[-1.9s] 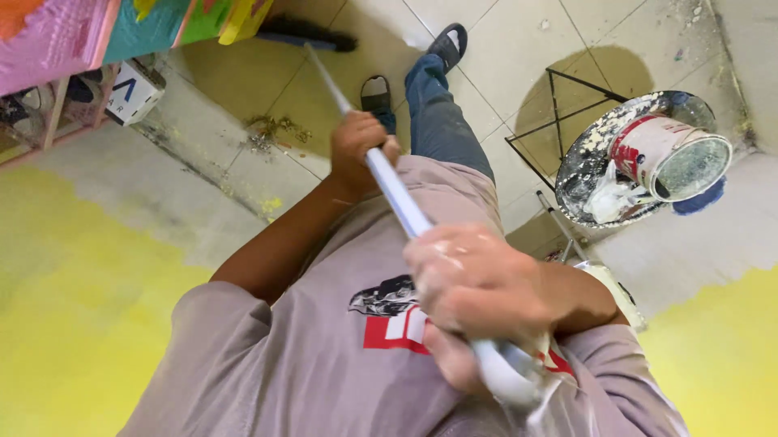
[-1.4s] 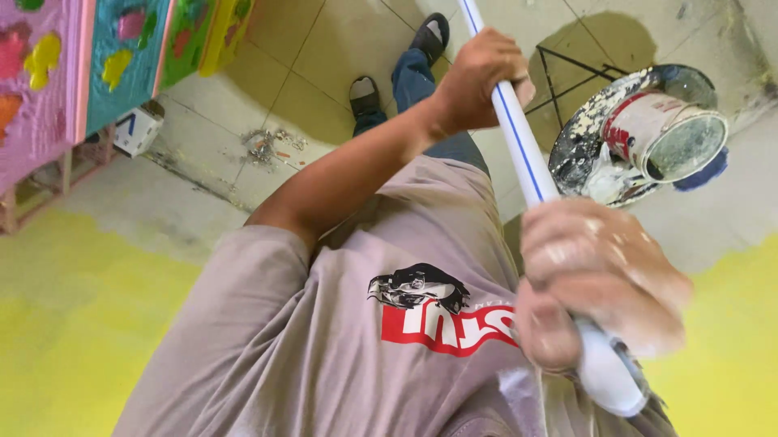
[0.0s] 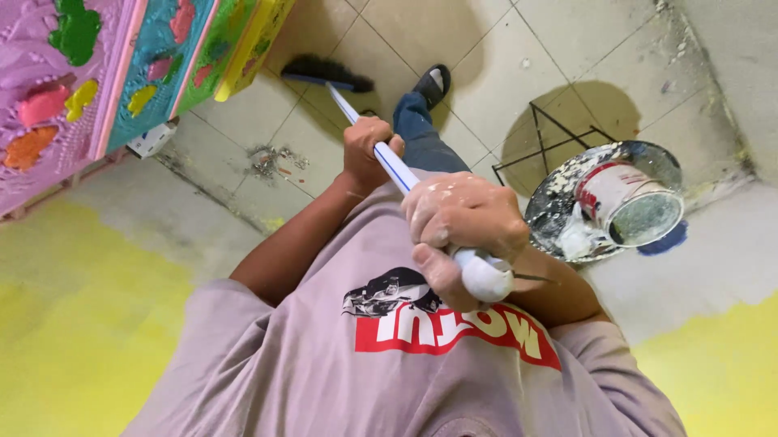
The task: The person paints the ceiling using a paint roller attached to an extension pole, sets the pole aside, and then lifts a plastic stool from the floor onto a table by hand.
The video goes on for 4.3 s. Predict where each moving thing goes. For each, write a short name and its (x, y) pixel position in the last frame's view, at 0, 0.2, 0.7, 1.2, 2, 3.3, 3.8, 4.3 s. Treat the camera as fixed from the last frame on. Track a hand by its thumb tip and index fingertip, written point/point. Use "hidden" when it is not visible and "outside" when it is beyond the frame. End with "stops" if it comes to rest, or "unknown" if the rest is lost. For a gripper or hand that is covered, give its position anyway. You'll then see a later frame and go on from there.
broom with white and blue handle: (387, 158) (391, 147) (419, 112) (388, 39) outside outside outside hidden
left hand: (400, 136)/(385, 146) (406, 117)/(392, 128) (430, 52)/(416, 76) (413, 12)/(401, 22) outside outside outside unknown
right hand: (422, 243)/(441, 254) (416, 265)/(438, 269) (447, 288)/(467, 281) (399, 110)/(419, 128) outside unknown

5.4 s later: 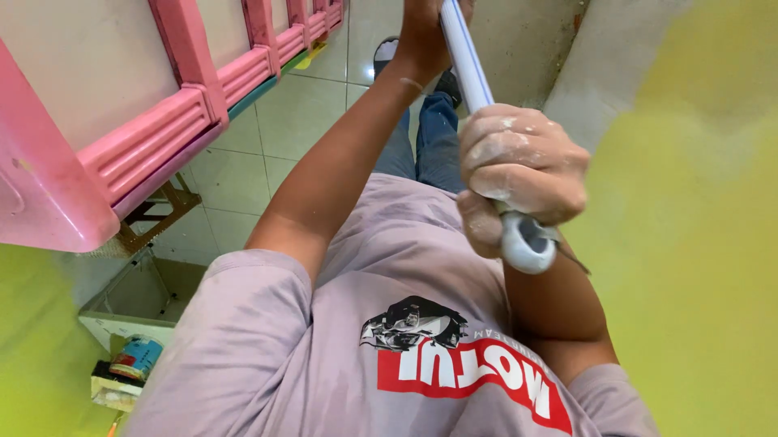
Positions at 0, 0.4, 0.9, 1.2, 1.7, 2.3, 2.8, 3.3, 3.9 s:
broom with white and blue handle: (462, 51) (533, 127) (488, 115) (486, 146) (510, 182) (535, 181) (486, 110) (522, 178) (486, 146)
left hand: outside/(463, 8) (541, 79)/(518, 91) (496, 48)/(482, 65) (495, 82)/(473, 102) (516, 106)/(498, 122) (545, 115)/(523, 128) (495, 36)/(487, 52) (537, 113)/(514, 127) (500, 80)/(482, 95)
right hand: (467, 186)/(487, 188) (593, 307)/(610, 311) (514, 281)/(536, 284) (505, 313)/(530, 313) (570, 416)/(588, 413) (592, 403)/(616, 399) (505, 296)/(534, 307) (577, 401)/(602, 400) (506, 326)/(530, 328)

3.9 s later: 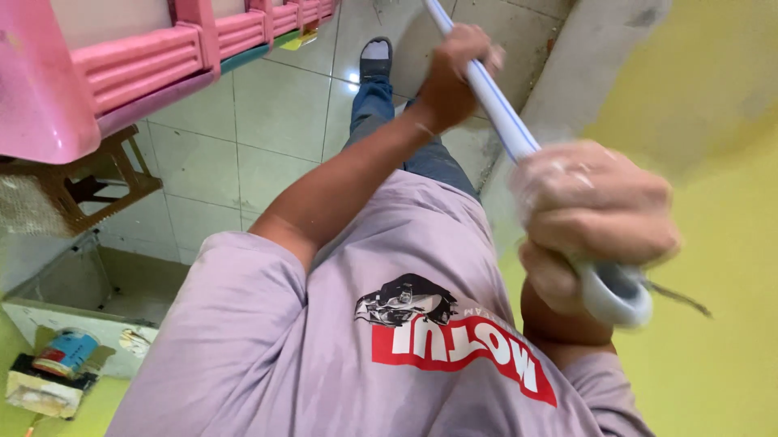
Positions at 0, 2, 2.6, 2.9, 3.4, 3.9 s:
broom with white and blue handle: (490, 97) (653, 124) (570, 189) (593, 162) (582, 186) (648, 119)
right hand: (518, 231)/(539, 237) (607, 199)/(600, 211) (642, 365)/(617, 364) (634, 280)/(613, 278) (647, 316)/(626, 321) (702, 221)/(691, 227)

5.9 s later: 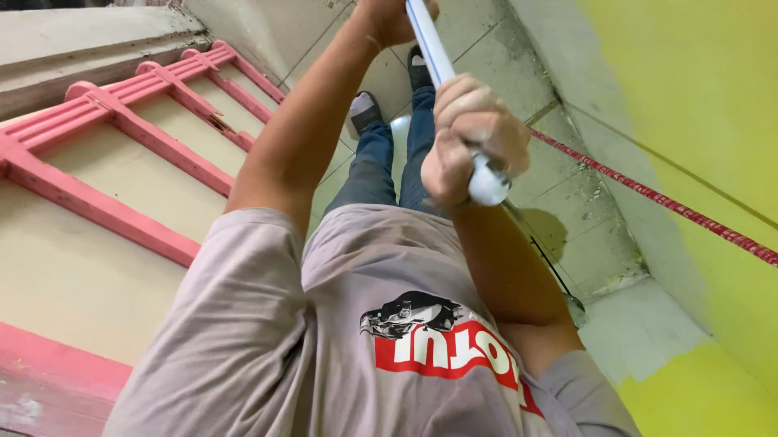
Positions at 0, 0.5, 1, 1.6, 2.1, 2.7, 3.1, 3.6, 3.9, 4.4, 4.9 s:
broom with white and blue handle: (433, 51) (467, 152) (437, 89) (451, 169) (423, 168) (446, 155) (419, 204) (397, 232) (363, 188) (459, 263) (393, 260)
right hand: (450, 139)/(460, 147) (513, 335)/(522, 324) (443, 204)/(452, 205) (460, 357)/(474, 349) (435, 305)/(441, 301) (448, 322)/(454, 303) (437, 358)/(449, 346) (408, 425)/(427, 417) (370, 321)/(382, 320) (507, 424)/(519, 415) (439, 386)/(452, 383)

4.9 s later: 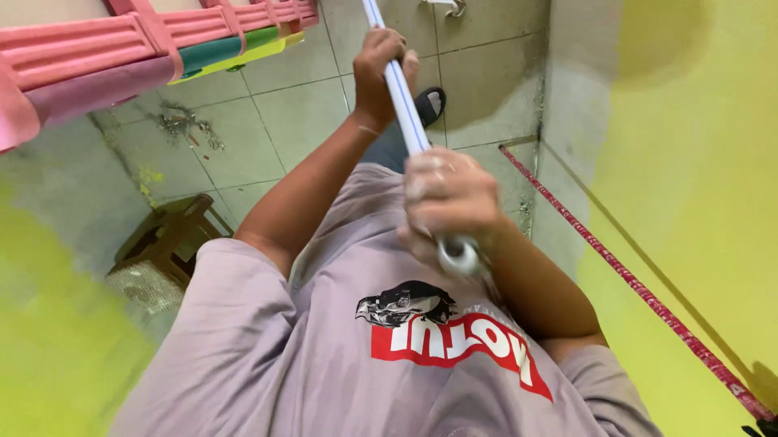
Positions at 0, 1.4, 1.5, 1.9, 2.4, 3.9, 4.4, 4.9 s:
broom with white and blue handle: (401, 92) (505, 117) (493, 136) (464, 183) (457, 126) (492, 202) (503, 235) (421, 234)
left hand: (411, 56)/(399, 65) (503, 104)/(487, 92) (493, 122)/(475, 112) (467, 168)/(446, 162) (466, 84)/(452, 87) (498, 176)/(482, 178) (510, 195)/(494, 192) (436, 204)/(421, 202)
right hand: (404, 236)/(428, 231) (530, 227)/(533, 235) (541, 248)/(543, 256) (531, 326)/(532, 324) (457, 258)/(472, 259) (554, 343)/(567, 342) (529, 427)/(542, 420) (447, 345)/(443, 363)

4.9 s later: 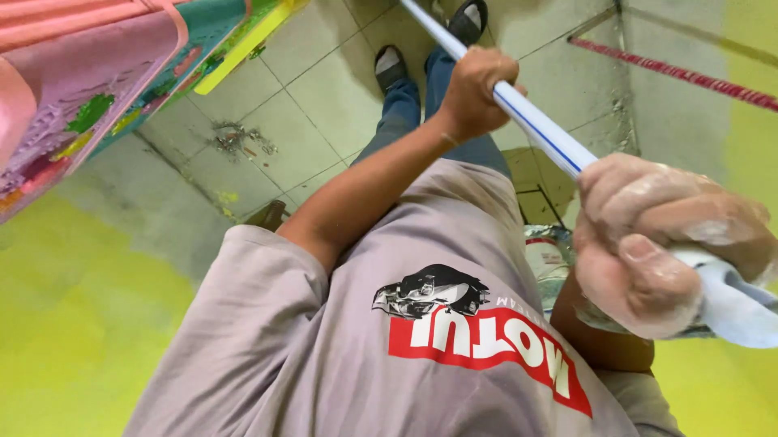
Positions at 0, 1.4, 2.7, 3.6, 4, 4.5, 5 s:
broom with white and blue handle: (517, 107) (526, 196) (439, 226) (402, 235) (389, 243) (387, 262) (399, 232)
left hand: (521, 84)/(499, 87) (519, 169)/(502, 161) (455, 177)/(449, 176) (426, 187)/(411, 182) (416, 197)/(400, 194) (415, 220)/(398, 217) (432, 178)/(417, 176)
right hand: (621, 227)/(625, 252) (600, 331)/(611, 337) (420, 358)/(427, 349) (383, 368)/(392, 363) (372, 383)/(386, 377) (379, 419)/(397, 411) (369, 378)/(384, 366)

